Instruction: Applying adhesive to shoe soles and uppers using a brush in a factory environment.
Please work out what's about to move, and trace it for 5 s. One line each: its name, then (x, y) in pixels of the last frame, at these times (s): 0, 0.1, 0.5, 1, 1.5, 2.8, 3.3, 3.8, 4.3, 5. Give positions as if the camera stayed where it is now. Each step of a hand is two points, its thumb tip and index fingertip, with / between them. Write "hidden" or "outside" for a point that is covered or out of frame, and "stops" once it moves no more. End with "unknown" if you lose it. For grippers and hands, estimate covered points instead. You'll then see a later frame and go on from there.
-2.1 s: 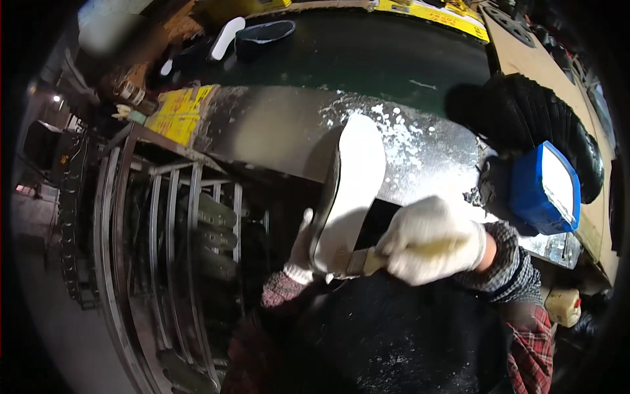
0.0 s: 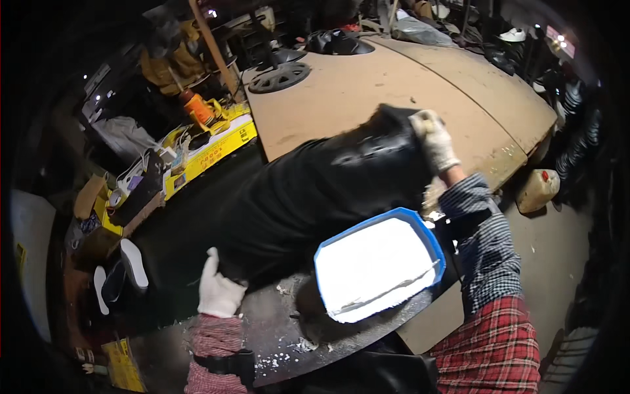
wooden-handled glue brush: hidden hidden (454, 238) (410, 274) (253, 371) (268, 385) (278, 373) (267, 379) outside (298, 376)
stack of black shoe uppers: (315, 192) (308, 193) (299, 179) stops
black shoe upper: hidden hidden (151, 319) (207, 338) (223, 362) (206, 354) (191, 337) (123, 297) stops
left hand: (216, 248)/(232, 243) (201, 254)/(218, 249) (166, 365)/(160, 355) (190, 371)/(179, 353) (226, 385)/(221, 374) (206, 389)/(210, 385) (192, 366)/(180, 353) outside unknown
right hand: (412, 120)/(416, 117) (398, 128)/(403, 127) (466, 237)/(453, 219) (406, 271)/(411, 264) (274, 383)/(268, 370) (278, 385)/(275, 376) (290, 386)/(280, 373) (281, 383)/(278, 371) outside (293, 383)/(286, 376)

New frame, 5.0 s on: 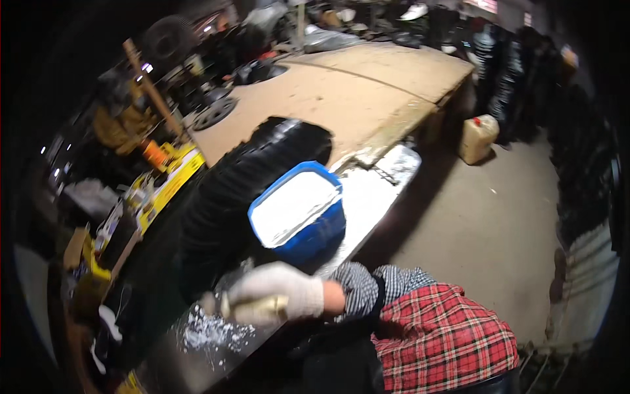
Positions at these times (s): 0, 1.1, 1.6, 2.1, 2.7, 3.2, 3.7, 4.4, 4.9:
wooden-handled glue brush: (246, 306) (191, 332) (196, 375) (239, 384) (218, 365) (216, 365) (269, 326) (256, 358) (267, 252)
shoe last with white insole: hidden (274, 363) (279, 350) (265, 343) (281, 365) (184, 358) (123, 314) stops
left hand: (209, 372)/(213, 355) outside/(247, 384) outside/(248, 382) outside/(232, 381) outside/(250, 392) (173, 386)/(184, 377) (172, 283)/(180, 289) (163, 390)/(163, 388) (137, 360)/(130, 363)
right hand: (243, 314)/(235, 307) (190, 333)/(192, 330) (197, 382)/(199, 374) (244, 382)/(242, 374) (230, 360)/(208, 362) (238, 376)/(223, 370) (285, 341)/(270, 332) (263, 369)/(250, 360) (293, 272)/(284, 253)

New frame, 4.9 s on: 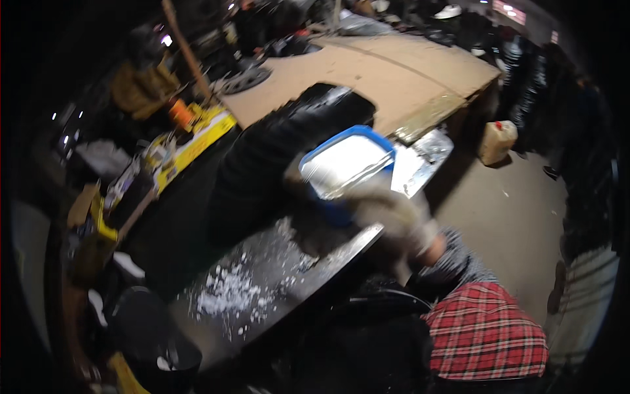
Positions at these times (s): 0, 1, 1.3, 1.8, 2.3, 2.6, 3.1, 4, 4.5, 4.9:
wooden-handled glue brush: (340, 193) (236, 266) (183, 306) (297, 282) (280, 292) (292, 289) (276, 329) (295, 172) (382, 151) (230, 314)
black shoe upper: (153, 335) (224, 338) (238, 328) (227, 312) (217, 342) (156, 275) (132, 282) stops
shoe last with white insole: hidden hidden hidden hidden hidden hidden hidden outside (247, 343) (255, 346)
left hand: (142, 314)/(135, 316) (244, 342)/(248, 342) (240, 334)/(245, 336) (219, 325)/(230, 332) (215, 349)/(210, 341) (187, 298)/(182, 298) outside outside (235, 373)/(263, 344) (245, 378)/(264, 356)
right hand: (366, 215)/(355, 198) (253, 274)/(245, 267) (207, 318)/(183, 298) (308, 272)/(295, 269) (294, 287)/(295, 292) (312, 290)/(301, 279) (292, 323)/(285, 313) (335, 175)/(325, 163) (393, 137)/(391, 141) (237, 322)/(230, 311)

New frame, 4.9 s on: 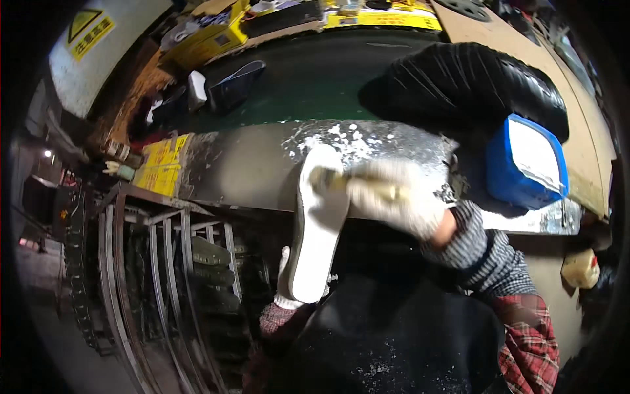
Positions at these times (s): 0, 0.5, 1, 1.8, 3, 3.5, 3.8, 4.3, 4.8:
wooden-handled glue brush: (354, 184) (339, 135) (336, 288) (340, 218) (510, 237) (511, 255) (492, 246) (563, 169) (559, 192)
shoe last with white insole: (317, 225) (329, 223) (323, 211) (290, 227) hidden hidden hidden (223, 75) (223, 75)
left hand: (279, 247)/(318, 240) (281, 245)/(318, 239) (281, 241)/(311, 228) (250, 242)/(297, 247) (354, 68)/(354, 79) (361, 71)/(352, 58) (348, 94)/(342, 66) (286, 197)/(288, 180) (242, 162)/(241, 146)
right hand: (358, 198)/(355, 181) (334, 131)/(334, 131) (355, 297)/(346, 281) (350, 229)/(346, 227) (495, 265)/(509, 250) (496, 280)/(507, 266) (481, 272)/(489, 255) (563, 188)/(567, 175) (561, 187)/(561, 188)

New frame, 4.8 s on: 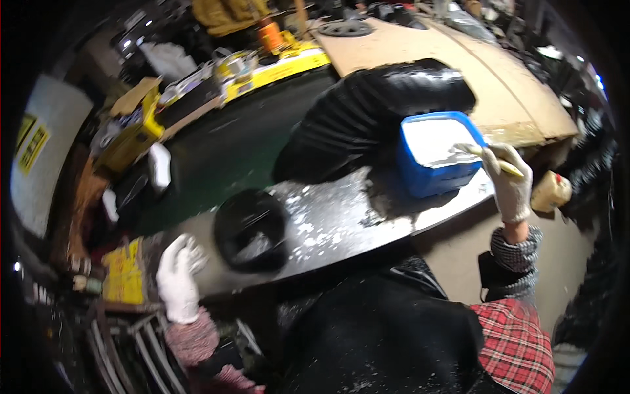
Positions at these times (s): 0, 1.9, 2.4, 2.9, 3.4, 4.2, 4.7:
wooden-handled glue brush: (487, 158) (324, 239) (314, 213) (341, 237) (290, 312) (328, 283) (322, 286)
black shoe upper: (251, 231) (237, 244) (228, 275) (156, 183) stops
green shoe last: hidden hidden hidden hidden outside (169, 391) (143, 330)
left hand: (190, 251)/(185, 236) (246, 266)/(250, 258) (237, 285)/(230, 266) (190, 201)/(191, 192) unknown
right hand: (487, 152)/(488, 153) (340, 258)/(325, 252) (344, 226)/(330, 212) (358, 247)/(352, 231) (307, 312)/(296, 297) (348, 287)/(340, 280) (337, 290)/(330, 278)

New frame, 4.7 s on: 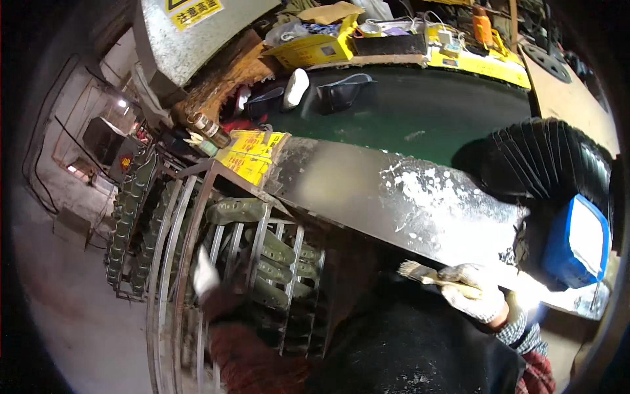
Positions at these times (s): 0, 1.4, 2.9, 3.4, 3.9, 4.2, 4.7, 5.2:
wooden-handled glue brush: (438, 279) (608, 244) (410, 298) (411, 303) (419, 243) (457, 248) (576, 277) (604, 270)
shoe last with white insole: hidden (342, 213) (396, 242) (392, 243) (369, 245) (357, 160) (368, 83) (368, 83)
left hand: (198, 251)/(204, 255) (290, 263)/(331, 243) (371, 259)/(392, 260) (356, 252)/(388, 250) (327, 256)/(369, 259) (329, 177)/(347, 182) (470, 134)/(469, 150) (391, 177)/(405, 189)

